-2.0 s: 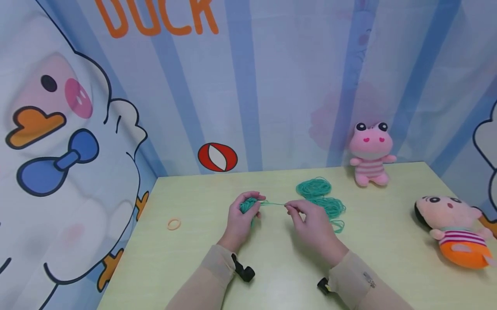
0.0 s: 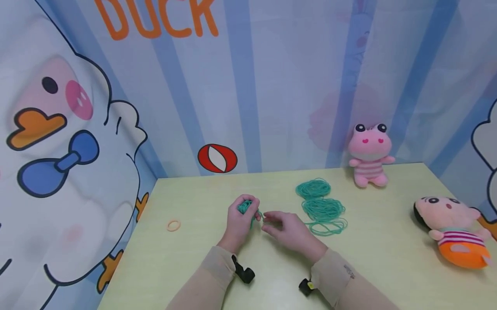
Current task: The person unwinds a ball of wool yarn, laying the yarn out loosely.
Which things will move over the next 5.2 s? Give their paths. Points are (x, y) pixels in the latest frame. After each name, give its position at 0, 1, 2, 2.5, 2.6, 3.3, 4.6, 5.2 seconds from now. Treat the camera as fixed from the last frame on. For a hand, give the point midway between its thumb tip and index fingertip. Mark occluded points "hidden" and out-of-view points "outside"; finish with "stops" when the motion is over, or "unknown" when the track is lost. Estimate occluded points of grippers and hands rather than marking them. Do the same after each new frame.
left hand: (257, 197) (252, 195) (253, 195) (258, 195) (259, 195) (261, 195) (248, 193) (250, 193)
right hand: (262, 215) (317, 205) (334, 218) (325, 212) (314, 211) (270, 209) (328, 206) (333, 216)

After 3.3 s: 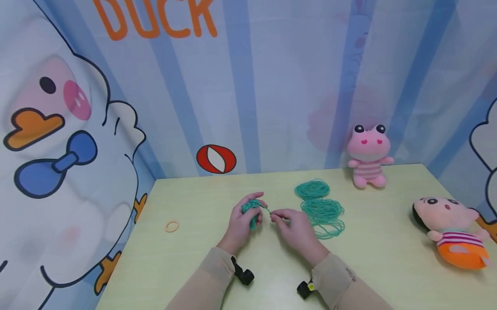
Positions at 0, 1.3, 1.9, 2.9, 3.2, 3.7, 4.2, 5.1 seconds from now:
green yarn ball: (251, 208) (237, 206) (238, 206) (240, 209) (241, 210) (241, 206) stops
left hand: (260, 196) (247, 194) (249, 194) (252, 203) (253, 202) (253, 196) stops
right hand: (269, 209) (327, 207) (332, 216) (258, 200) (257, 203) (279, 199) (316, 200) (333, 216)

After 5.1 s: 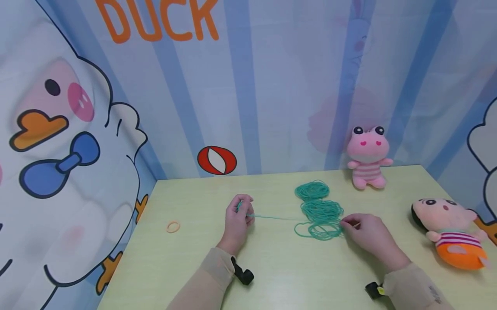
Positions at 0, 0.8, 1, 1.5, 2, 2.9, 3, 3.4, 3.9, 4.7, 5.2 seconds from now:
green yarn ball: (240, 206) (246, 208) (246, 208) (246, 211) (246, 209) (237, 205) (240, 206) (246, 208) stops
right hand: (333, 216) (262, 215) (263, 216) (288, 209) (312, 204) (334, 215) (333, 218) (301, 207) (266, 210) (286, 210) (307, 208)

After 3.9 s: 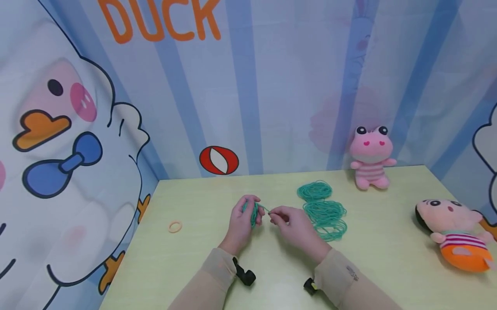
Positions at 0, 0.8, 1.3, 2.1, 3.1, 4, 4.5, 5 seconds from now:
green yarn ball: (252, 211) (250, 206) (249, 210) (240, 207) (249, 209) (246, 209) (241, 207) (242, 207)
right hand: (268, 210) (288, 210) (309, 209) (337, 208) (268, 215) (312, 201) (335, 208) (331, 212)

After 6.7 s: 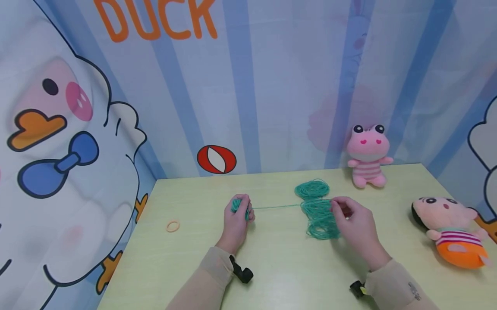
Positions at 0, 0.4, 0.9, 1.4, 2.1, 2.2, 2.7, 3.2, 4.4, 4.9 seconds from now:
left hand: (249, 195) (247, 196) (257, 199) (261, 201) (255, 202) (254, 202) (251, 196) (247, 198) (257, 199) (255, 199)
right hand: (323, 199) (334, 207) (327, 210) (270, 208) (293, 201) (300, 200) (327, 200) (337, 213) (268, 207) (299, 203)

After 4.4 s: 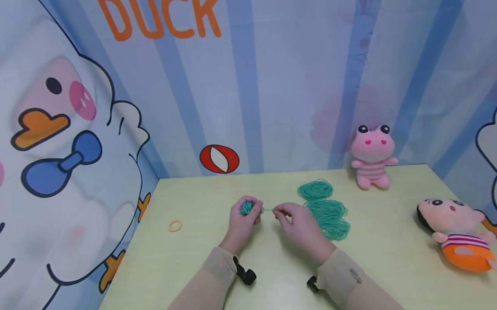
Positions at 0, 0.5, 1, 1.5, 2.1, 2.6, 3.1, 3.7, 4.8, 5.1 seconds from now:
left hand: (259, 199) (258, 199) (254, 200) (249, 197) (255, 198) stops
right hand: (271, 207) (302, 204) (327, 206) (338, 209) (326, 209) (266, 214) (265, 212) (309, 202) (333, 211) (305, 207)

